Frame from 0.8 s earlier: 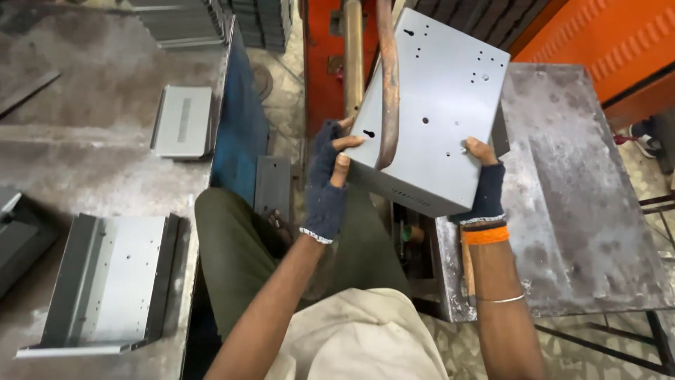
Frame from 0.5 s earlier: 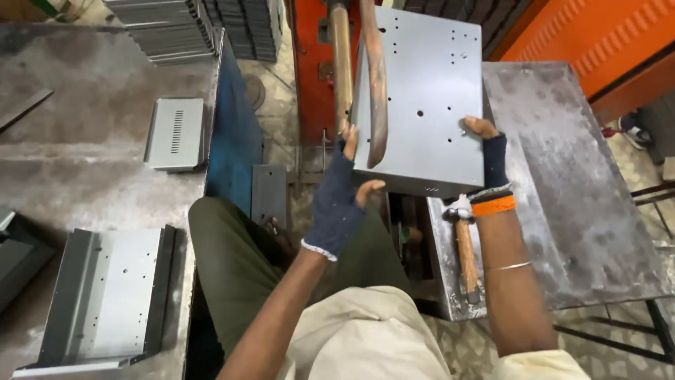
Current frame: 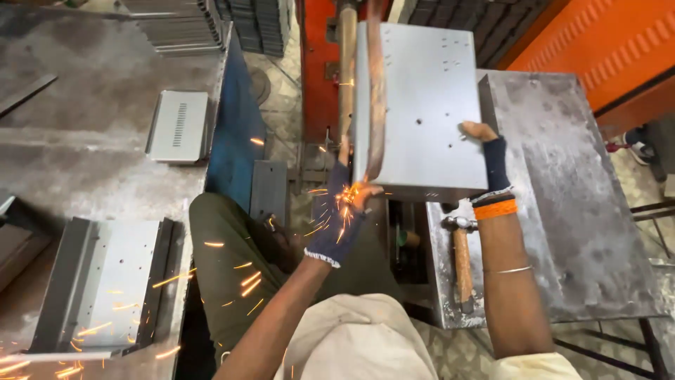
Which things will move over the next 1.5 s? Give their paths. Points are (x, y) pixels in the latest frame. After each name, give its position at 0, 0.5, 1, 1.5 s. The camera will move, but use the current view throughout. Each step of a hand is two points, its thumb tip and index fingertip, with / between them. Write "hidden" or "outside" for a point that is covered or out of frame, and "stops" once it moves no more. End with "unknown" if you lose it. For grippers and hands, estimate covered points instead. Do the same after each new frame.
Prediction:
grey sheet-metal box with holes: (419, 112) (392, 109) (364, 105) (413, 127)
left hand: (374, 192)/(369, 173) (337, 182)/(315, 140) (301, 173)/(288, 142) (362, 175)/(317, 152)
right hand: (473, 129)/(459, 129) (441, 140)/(428, 138) (412, 142)/(405, 139) (447, 163)/(441, 154)

